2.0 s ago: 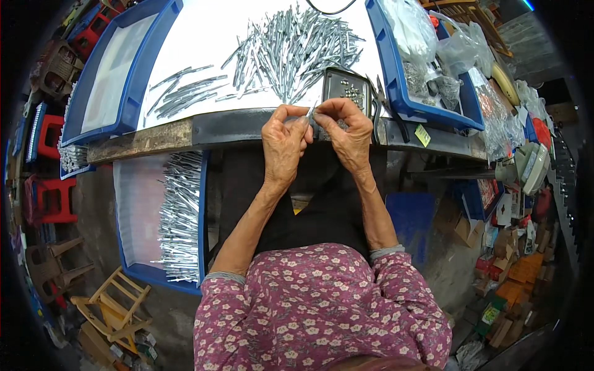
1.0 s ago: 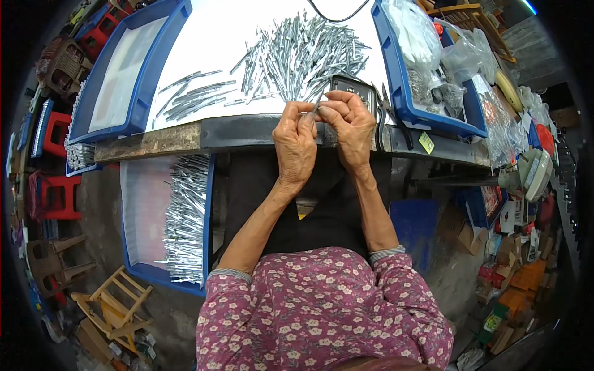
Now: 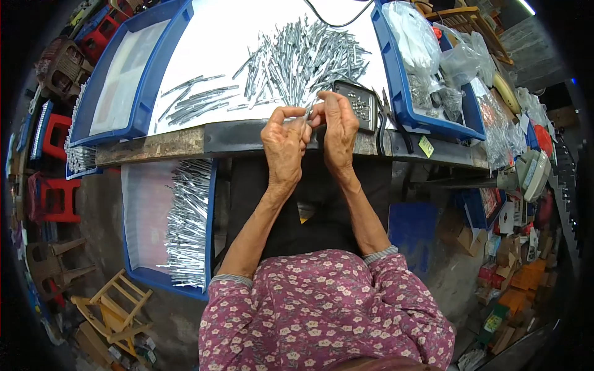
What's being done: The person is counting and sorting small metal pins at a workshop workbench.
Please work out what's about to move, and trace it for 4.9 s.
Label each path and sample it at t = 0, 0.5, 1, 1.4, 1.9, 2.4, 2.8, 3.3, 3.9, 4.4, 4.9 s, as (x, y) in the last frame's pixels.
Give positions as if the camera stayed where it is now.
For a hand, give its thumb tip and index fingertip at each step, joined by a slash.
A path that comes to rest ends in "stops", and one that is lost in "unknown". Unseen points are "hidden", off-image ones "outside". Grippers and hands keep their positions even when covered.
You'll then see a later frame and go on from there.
thin metal strip: (210, 78) (210, 78) (210, 78) (210, 78) (210, 78) (210, 78) (211, 80) (220, 63) (322, 105) (336, 114) (335, 115)
left hand: (303, 117)/(303, 114) (299, 120)/(301, 121) (298, 105)/(302, 103) (285, 72)/(286, 59) (293, 70)/(298, 61) (201, 87)/(204, 80) (200, 82)/(204, 78) (209, 73)/(213, 68) (315, 109)/(319, 106) (328, 120)/(331, 119) (325, 123)/(327, 120)
right hand: (322, 102)/(320, 96) (311, 106)/(315, 95) (346, 103)/(343, 95) (352, 115)/(354, 113) (354, 115)/(358, 110) (361, 106)/(365, 106) (359, 109)/(362, 110) (363, 109)/(360, 106) (343, 112)/(343, 108) (339, 117)/(342, 115) (337, 118)/(339, 116)

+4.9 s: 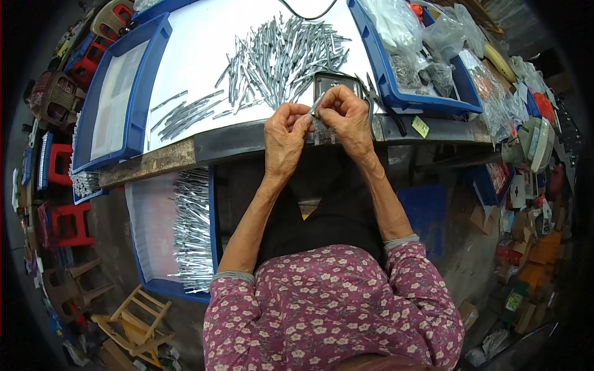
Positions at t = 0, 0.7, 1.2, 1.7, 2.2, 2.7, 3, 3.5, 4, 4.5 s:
right hand: (320, 110)/(323, 107) (322, 110)/(328, 108) (321, 112)/(328, 108) (324, 108)/(327, 99) (339, 99)/(334, 86) (349, 94)/(347, 90) (342, 95)/(346, 93) (340, 94)/(346, 94) (335, 97)/(337, 96) (315, 116)/(318, 107)

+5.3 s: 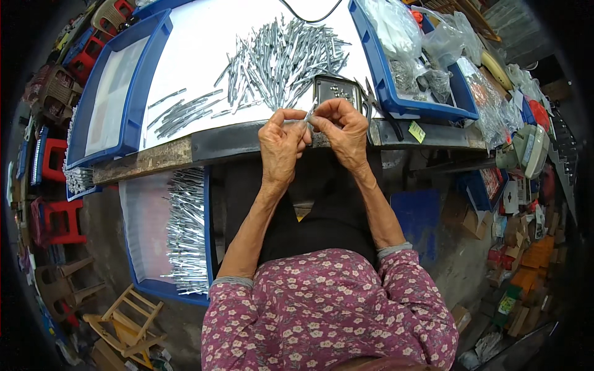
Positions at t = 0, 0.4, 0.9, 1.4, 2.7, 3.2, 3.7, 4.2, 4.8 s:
thin metal strip: (309, 115) (308, 114) (303, 105) (299, 109) (278, 102) hidden hidden hidden hidden
left hand: (304, 122)/(305, 117) (303, 122)/(303, 117) (297, 113)/(298, 111) (293, 116)/(293, 112) (272, 107)/(276, 102) (252, 79)/(256, 65) (253, 92)/(256, 79) (170, 105)/(173, 96) (164, 100)/(165, 94)
right hand: (313, 119)/(318, 111) (312, 118)/(317, 103) (306, 109)/(309, 98) (305, 99)/(302, 94) (318, 93)/(315, 85) (346, 102)/(347, 99) (345, 101)/(348, 99) (345, 99)/(348, 98) (351, 93)/(350, 93)

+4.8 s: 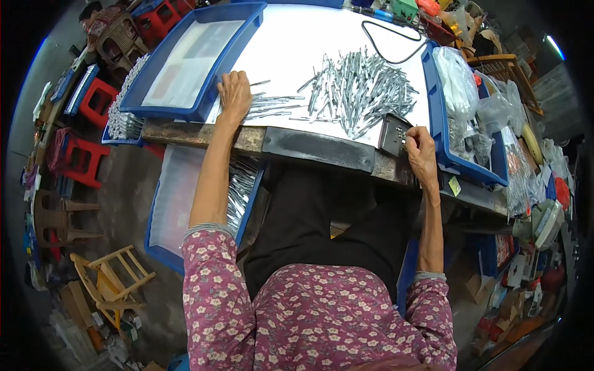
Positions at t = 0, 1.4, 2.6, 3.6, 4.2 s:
thin metal strip: hidden (332, 118) (385, 146) (386, 144) (381, 144)
left hand: (241, 86)/(243, 81) (330, 122)/(323, 122) (378, 154)/(375, 154) (375, 151)/(372, 153) (373, 149)/(370, 152)
right hand: (411, 137)/(410, 137) (407, 145)/(403, 140) (385, 148)/(389, 145) (383, 146)/(390, 144) (380, 147)/(385, 141)

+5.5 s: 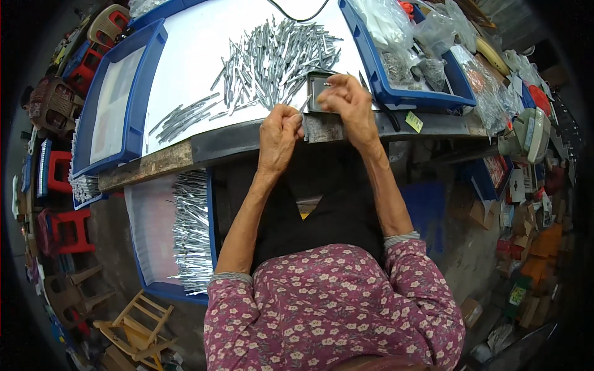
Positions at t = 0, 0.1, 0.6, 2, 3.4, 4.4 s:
thin metal strip: (303, 107) (303, 105) (302, 108) (297, 110) (299, 114) (288, 100)
left hand: (299, 114)/(300, 120) (297, 112)/(300, 119) (298, 117)/(298, 119) (293, 115)/(293, 112) (292, 119)/(291, 116) (282, 111)/(286, 108)
right hand: (330, 97)/(330, 84) (349, 87)/(349, 78) (333, 95)/(335, 92) (301, 114)/(305, 108) (302, 117)/(310, 102) (293, 105)/(296, 86)

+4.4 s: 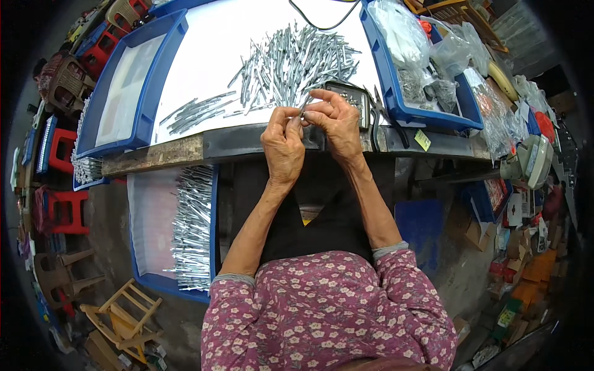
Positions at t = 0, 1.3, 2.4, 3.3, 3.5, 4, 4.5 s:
thin metal strip: (303, 108) (293, 107) (294, 104) (299, 108) (299, 107) (286, 106) (287, 106)
left hand: (297, 117)/(301, 115) (288, 116)/(290, 114) (290, 110)/(291, 109) (295, 113)/(295, 112) (295, 113)/(295, 111) (283, 112)/(284, 109) (282, 112)/(283, 109)
right hand: (308, 113)/(312, 94) (300, 110)/(302, 95) (301, 103)/(302, 95) (302, 98)/(305, 93) (300, 94)/(300, 93) (297, 98)/(291, 97) (295, 98)/(294, 93)

